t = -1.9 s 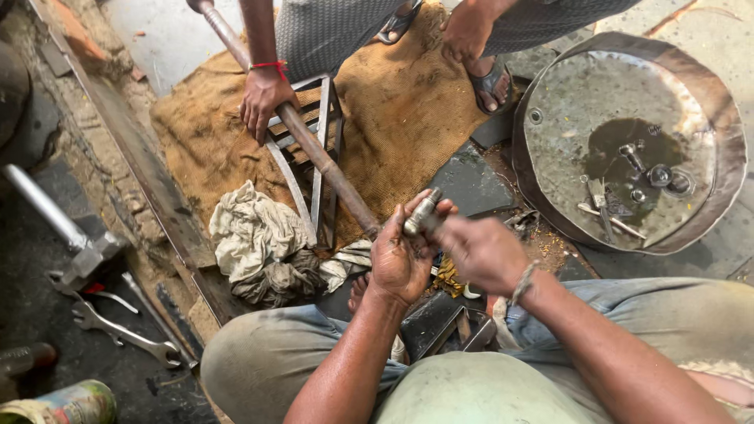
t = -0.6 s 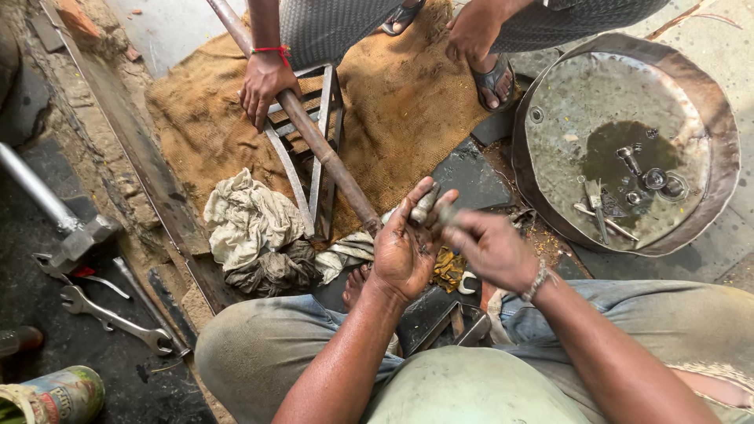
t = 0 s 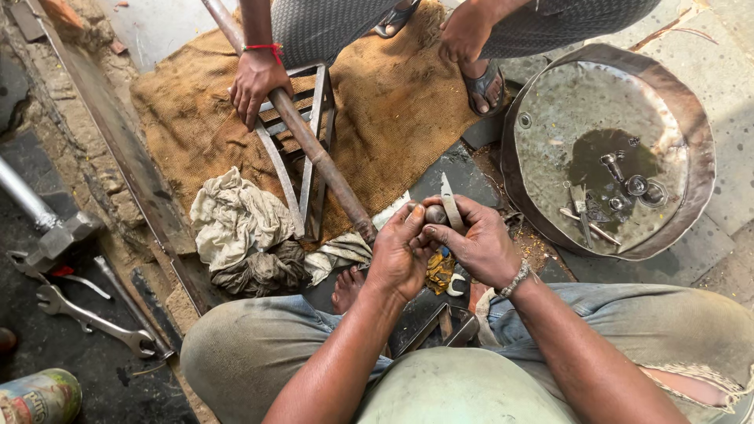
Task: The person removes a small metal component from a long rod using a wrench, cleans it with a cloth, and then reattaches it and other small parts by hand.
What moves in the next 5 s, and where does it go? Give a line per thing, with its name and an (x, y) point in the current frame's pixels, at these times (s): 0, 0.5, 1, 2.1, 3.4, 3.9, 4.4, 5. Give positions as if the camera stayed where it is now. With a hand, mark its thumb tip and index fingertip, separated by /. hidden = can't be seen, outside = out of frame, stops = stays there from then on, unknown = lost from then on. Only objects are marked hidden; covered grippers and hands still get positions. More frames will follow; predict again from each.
steel ball stud: (434, 214) (404, 208) (406, 212) (397, 208) (405, 210) (411, 217) (410, 210) (407, 210)
small knife with yellow handle: (452, 210) (509, 225) (513, 218) (421, 238) (505, 220) (503, 233) (431, 244) (505, 237)
left hand: (415, 204)/(421, 198) (391, 194)/(400, 202) (397, 199)/(403, 201) (383, 194)/(400, 198) (395, 196)/(415, 208) (406, 202)/(417, 213) (395, 198)/(411, 205) (400, 195)/(414, 206)
right hand: (435, 230)/(429, 209) (463, 230)/(456, 217) (465, 227)/(461, 222) (423, 239)/(419, 252) (456, 227)/(457, 217) (461, 239)/(448, 231) (429, 240)/(422, 255) (456, 229)/(455, 229)

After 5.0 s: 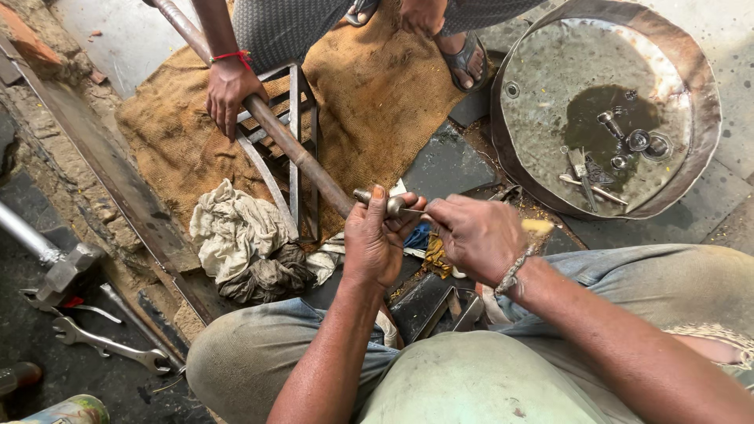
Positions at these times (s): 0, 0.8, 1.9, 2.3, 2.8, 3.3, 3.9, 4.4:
steel ball stud: (384, 204) (397, 204) (400, 198) (388, 202) (386, 203) (392, 203) stops
small knife with yellow handle: (483, 219) (462, 253) (440, 276) (440, 279) (439, 281) (439, 281) (438, 276) (433, 277)
small dark metal cup: hidden hidden hidden hidden (446, 194) (447, 186) (512, 163) (575, 141)
tiny dark metal ring: hidden hidden hidden hidden (445, 181) (450, 178) (511, 153) (567, 129)
left hand: (374, 189)/(391, 199) (393, 193)/(400, 194) (411, 206)/(402, 194) (398, 209)/(390, 199) (396, 208)/(388, 201) (402, 209)/(392, 202) stops
right hand: (432, 217)/(432, 217) (443, 229)/(439, 244) (459, 229)/(451, 214) (449, 233)/(446, 223) (465, 195)/(467, 192) (441, 200)/(441, 177) (553, 156)/(560, 153) (538, 168)/(548, 164)

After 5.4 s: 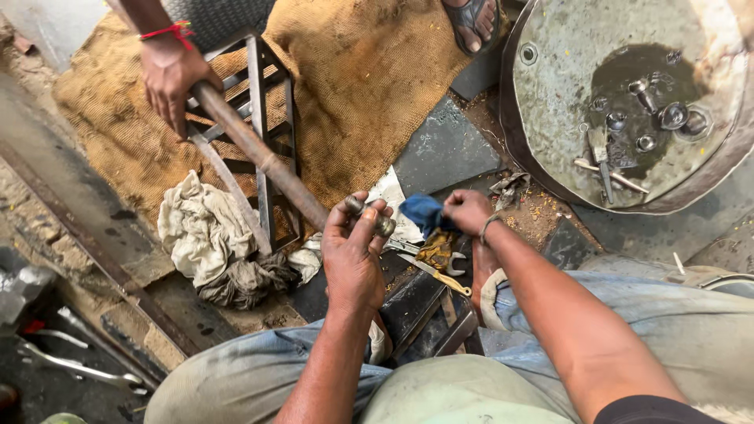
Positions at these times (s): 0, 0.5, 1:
steel ball stud: (370, 217) (380, 229) hidden
blue cloth: (424, 213) (437, 208) (490, 251)
left hand: (368, 210)/(362, 197) (352, 214)/(364, 205) (433, 221)/(467, 195)
right hand: (445, 208)/(447, 208) (451, 242)/(451, 234) (505, 206)/(486, 207)

